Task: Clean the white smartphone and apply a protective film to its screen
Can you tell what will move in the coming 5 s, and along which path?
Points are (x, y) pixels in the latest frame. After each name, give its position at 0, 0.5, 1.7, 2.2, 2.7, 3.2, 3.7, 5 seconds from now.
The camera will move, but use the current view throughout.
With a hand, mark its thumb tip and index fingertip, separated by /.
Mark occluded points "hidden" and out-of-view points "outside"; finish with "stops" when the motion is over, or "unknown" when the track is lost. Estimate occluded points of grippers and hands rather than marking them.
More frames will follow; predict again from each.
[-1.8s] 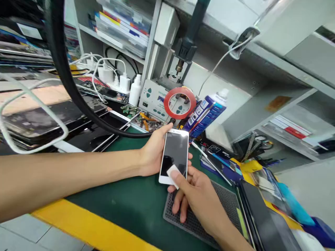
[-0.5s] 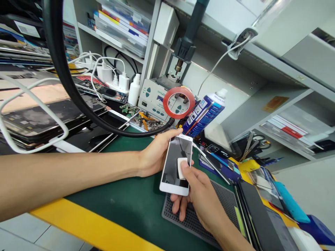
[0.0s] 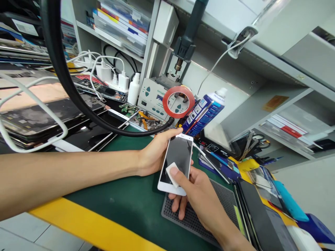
small white cleaning wipe: (173, 174) (183, 171) (175, 172) (181, 169) (173, 173) (179, 169) stops
left hand: (184, 128)/(194, 152) (185, 130)/(194, 153) (186, 130)/(191, 156) (188, 132)/(192, 155) (188, 132)/(195, 156) (190, 135)/(195, 159) (189, 135)/(190, 156) (188, 135)/(188, 157)
right hand: (172, 166)/(172, 181) (183, 160)/(171, 184) (175, 163)/(173, 184) (182, 160)/(172, 186) (173, 165)/(171, 186) (179, 161)/(172, 182) (180, 160)/(172, 183) (176, 162)/(172, 181)

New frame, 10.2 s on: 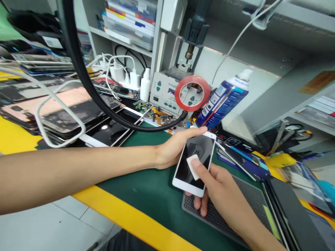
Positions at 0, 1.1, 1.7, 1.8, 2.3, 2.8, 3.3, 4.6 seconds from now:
white smartphone: (195, 162) (191, 157) (191, 157) (191, 155) (200, 146) (196, 159) (205, 165) (201, 143)
small white cleaning wipe: (193, 167) (198, 173) (235, 184) (235, 183) hidden hidden hidden (246, 144)
left hand: (208, 128)/(204, 150) (195, 118)/(211, 144) (202, 124)/(202, 144) (199, 122)/(200, 140) (229, 140)/(215, 146) (234, 174)/(216, 168) (213, 145)/(219, 168) (226, 153)/(214, 153)
right hand: (190, 157)/(189, 179) (190, 164)/(186, 176) (196, 163)/(191, 175) (196, 162)/(191, 176) (200, 161)/(194, 162) (199, 165)/(190, 164) (199, 167)/(190, 167) (254, 132)/(244, 131)

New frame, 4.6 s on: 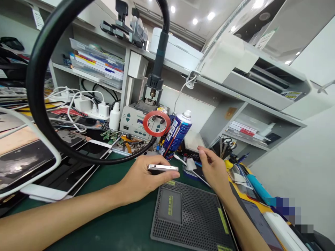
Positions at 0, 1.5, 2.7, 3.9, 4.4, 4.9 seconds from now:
white smartphone: (162, 169) (160, 164) (162, 163) (168, 179) (168, 178) (168, 176)
long metal tweezers: hidden (224, 146) (216, 155) (211, 198) (208, 201) (204, 202)
left hand: (178, 174)/(173, 176) (176, 168)/(174, 174) (175, 169)/(171, 173) (181, 187)/(174, 184) (180, 185)/(175, 183) (180, 184)/(174, 183)
right hand: (201, 151)/(197, 149) (223, 143)/(224, 143) (201, 150)/(202, 155) (202, 182)/(191, 189) (199, 184)/(190, 189) (194, 187)/(190, 191)

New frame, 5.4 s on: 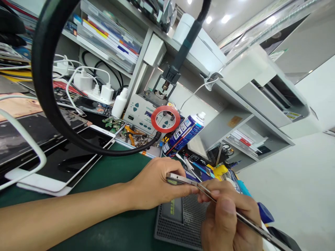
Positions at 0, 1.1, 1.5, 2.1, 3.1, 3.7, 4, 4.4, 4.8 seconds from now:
white smartphone: (181, 179) (181, 177) (180, 175) stops
long metal tweezers: (241, 217) (239, 214) (238, 217) (238, 216) (238, 215) (242, 150) (225, 150) (224, 149) (221, 151)
left hand: (196, 190)/(186, 186) (196, 187)/(186, 184) (196, 185)/(184, 183) (196, 186)/(185, 183) (197, 185)/(185, 182) stops
right hand: (225, 195)/(218, 200) (221, 194)/(213, 196) (224, 197)/(216, 197) (224, 200)/(215, 200) (223, 197)/(214, 195) (238, 145)/(235, 152) (225, 146)/(226, 147) (225, 144)/(226, 146) (222, 146)/(223, 148)

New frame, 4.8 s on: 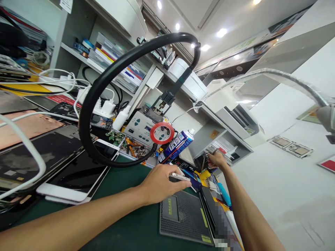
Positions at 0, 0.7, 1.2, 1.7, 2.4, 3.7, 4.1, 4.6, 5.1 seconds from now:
white smartphone: (179, 178) (179, 178) (179, 177) (180, 178) (177, 169) (176, 175) (170, 173) (172, 168) (173, 169)
small white cleaning wipe: hidden hidden hidden hidden (187, 170) (185, 175) (171, 170) (177, 167) (179, 168)
left hand: (192, 182)/(181, 185) (192, 182)/(183, 184) (192, 182)/(182, 186) (191, 183)/(182, 186) (190, 175)/(182, 179) (188, 184)/(182, 181) (179, 183)/(176, 180) (183, 177)/(170, 175) (184, 177)/(173, 176)
right hand: (205, 154)/(206, 156) (206, 154)/(207, 156) (207, 153)/(208, 154) (209, 152)/(211, 152) (188, 167)/(186, 172) (189, 181)/(187, 178) (176, 177)/(173, 173) (180, 172)/(179, 172) (182, 175)/(180, 170)

